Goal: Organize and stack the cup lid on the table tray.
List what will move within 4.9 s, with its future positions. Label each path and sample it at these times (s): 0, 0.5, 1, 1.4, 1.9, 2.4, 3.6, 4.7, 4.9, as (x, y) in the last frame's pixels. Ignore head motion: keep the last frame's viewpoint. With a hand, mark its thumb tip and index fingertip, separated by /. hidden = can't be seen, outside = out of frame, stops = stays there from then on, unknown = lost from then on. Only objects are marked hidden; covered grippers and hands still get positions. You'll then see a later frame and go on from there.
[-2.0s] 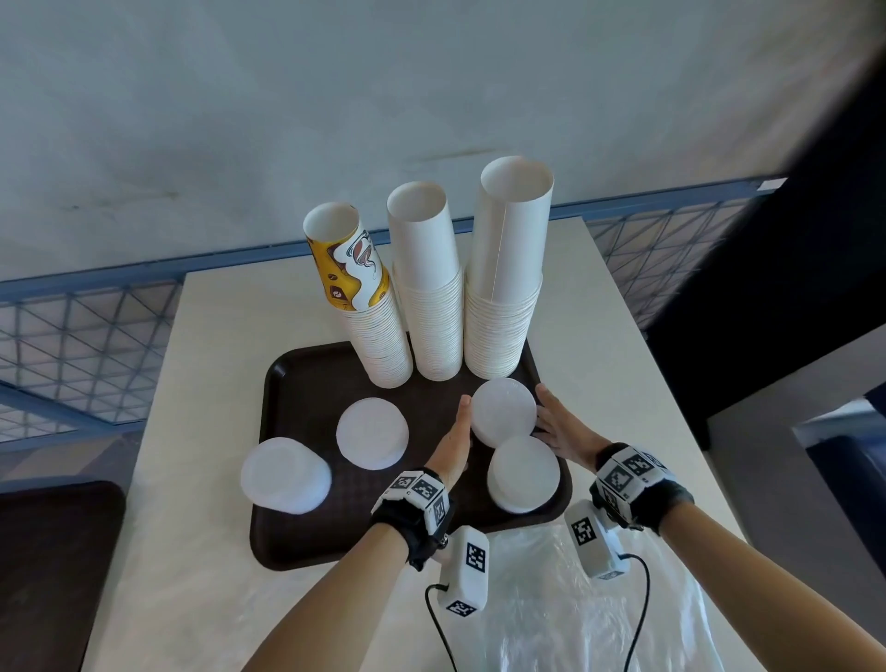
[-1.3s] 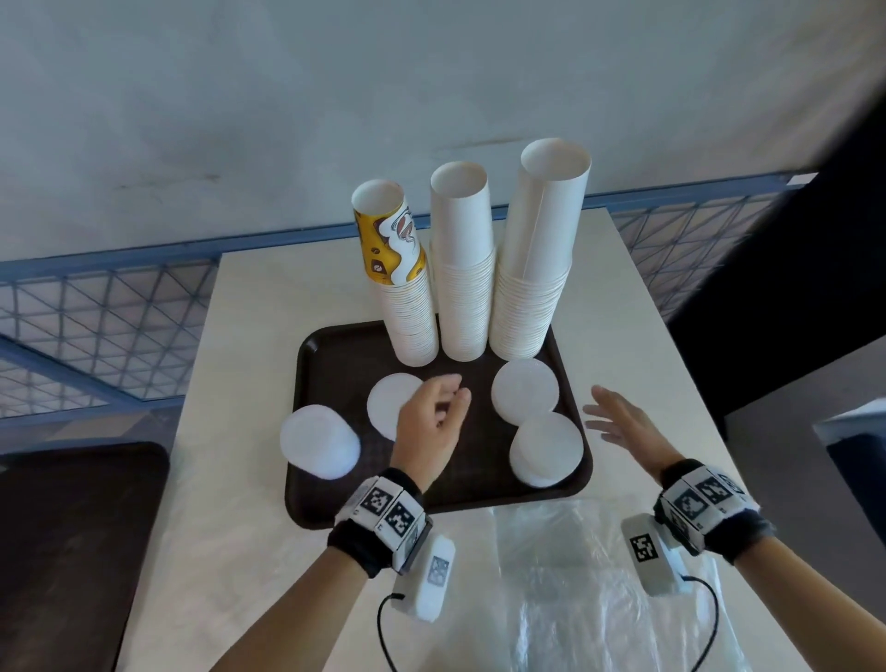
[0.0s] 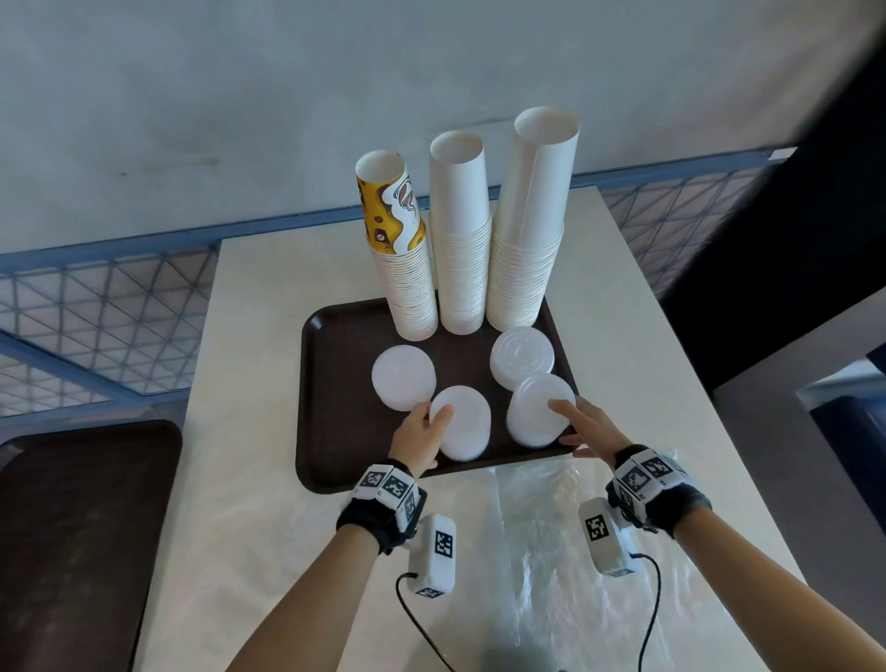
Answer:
short stack of white cup lids: (403, 377) (403, 377) (403, 377) (404, 376) (417, 380) (450, 370) stops
left hand: (449, 405)/(443, 408) (477, 405)/(441, 378) (482, 435)/(461, 376) (396, 370)/(380, 350) (411, 360)/(401, 354) (444, 355)/(433, 357) (444, 356)/(428, 361) (424, 372)/(408, 373) (443, 366)/(421, 340)
right hand: (547, 402)/(552, 397) (549, 398)/(571, 387) (498, 458)/(500, 439) (459, 417)/(484, 404) (447, 420)/(463, 407) (446, 413)/(464, 400) (444, 417)/(464, 405) stops

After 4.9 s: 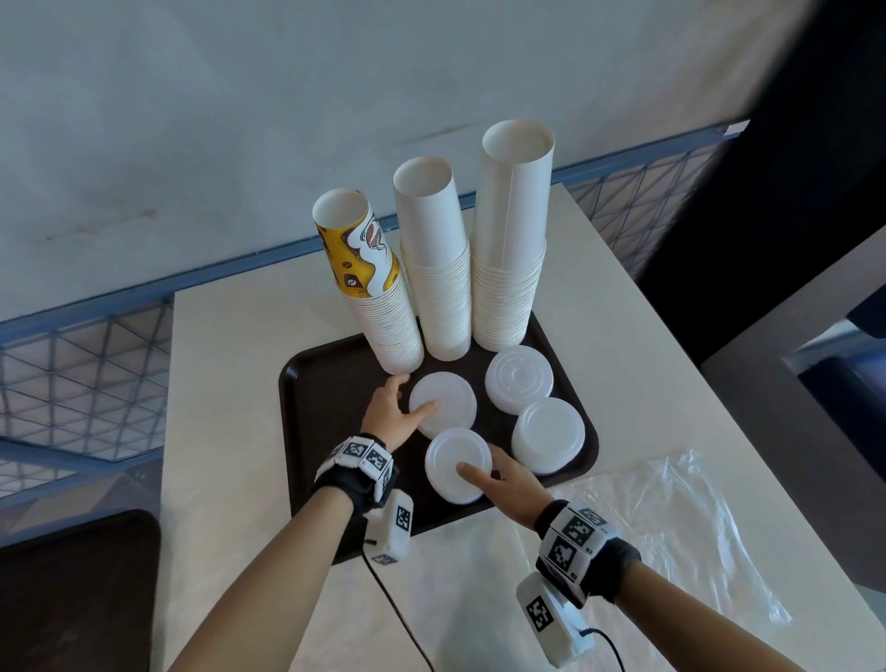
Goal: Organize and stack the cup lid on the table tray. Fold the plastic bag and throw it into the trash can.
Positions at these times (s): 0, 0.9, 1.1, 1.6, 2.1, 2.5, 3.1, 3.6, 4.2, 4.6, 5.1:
clear plastic bag: (658, 538) (658, 538) (658, 538) (658, 538) (658, 538) (658, 538) (686, 536) (850, 590) (680, 538) (671, 540) (646, 564)
left hand: (437, 402)/(410, 375) (432, 391)/(410, 376) (399, 380)/(392, 369) (492, 502)/(492, 478) outside/(581, 629) (608, 671)/(607, 650) (728, 646)/(739, 631) (666, 587)/(661, 580) (699, 571)/(682, 564) (690, 630)/(697, 619) outside/(462, 653)
right hand: (455, 463)/(466, 444) (454, 456)/(480, 439) (480, 486)/(494, 460) (618, 528)/(614, 498) outside/(753, 652) (753, 640)/(741, 637) (733, 600)/(700, 568) outside (730, 592)/(704, 578) (678, 586)/(647, 592) (724, 615)/(690, 576)

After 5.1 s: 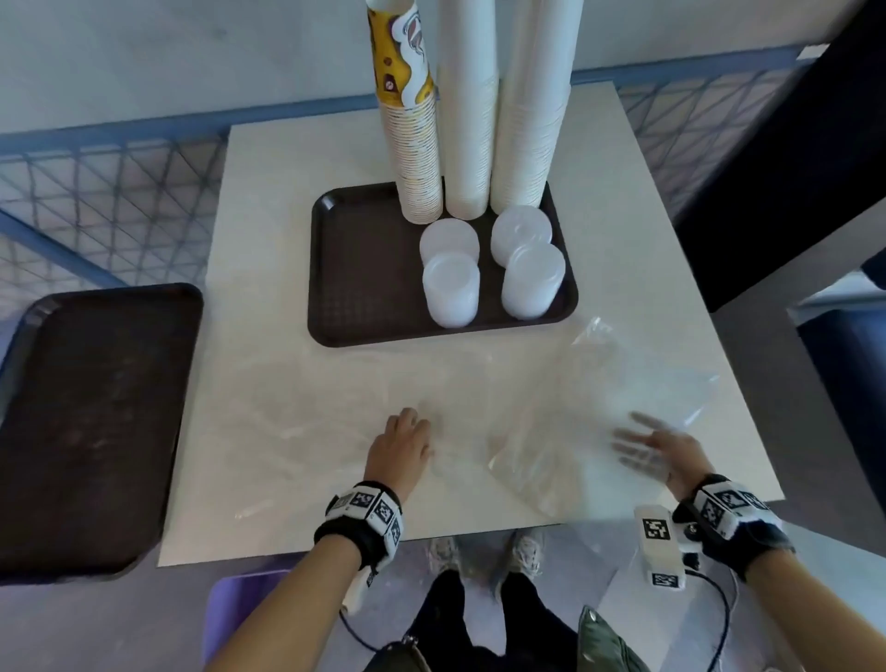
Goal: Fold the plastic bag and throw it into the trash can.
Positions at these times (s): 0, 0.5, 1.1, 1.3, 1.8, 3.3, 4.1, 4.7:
clear plastic bag: (595, 423) (528, 405) (467, 435) (470, 436) (476, 431) (472, 432) (465, 441) (461, 436)
left hand: (429, 440)/(425, 429) (472, 378)/(468, 384) (312, 399)/(299, 376) (271, 347)/(247, 323) (297, 312)/(283, 293) outside (264, 435)/(272, 413) (329, 445)/(288, 421)
right hand: (643, 443)/(626, 418) (527, 403)/(505, 404) (482, 441)/(467, 422) (485, 438)/(472, 420) (493, 440)/(478, 422) (493, 437)/(474, 423) stops

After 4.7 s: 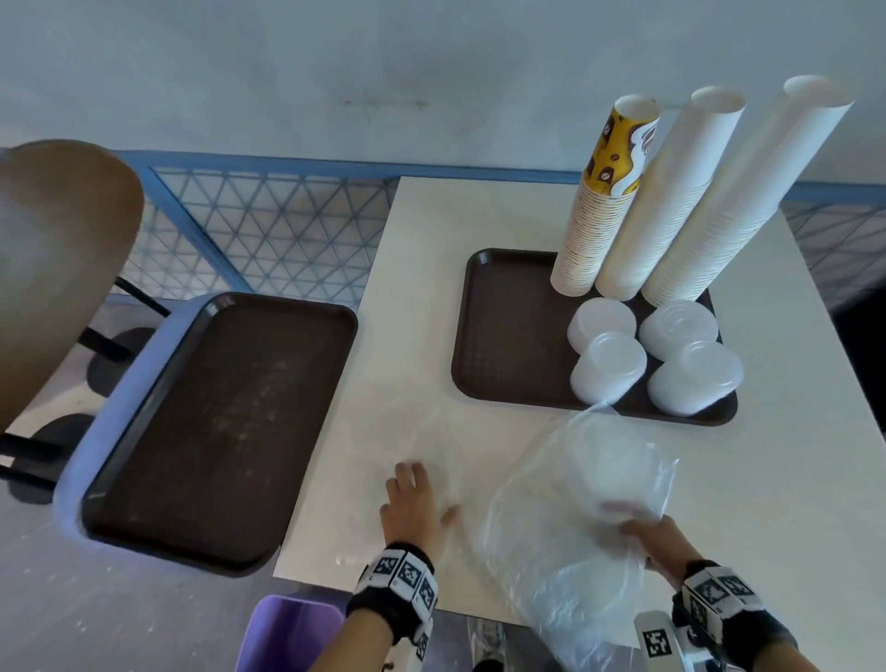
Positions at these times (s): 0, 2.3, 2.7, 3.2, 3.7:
clear plastic bag: (574, 520) (372, 539) (251, 646) outside outside
left hand: (455, 496)/(417, 460) (309, 549)/(329, 528) (280, 651)/(252, 637) outside outside
right hand: (626, 539)/(603, 515) (431, 502)/(414, 519) (312, 628)/(294, 630) outside outside

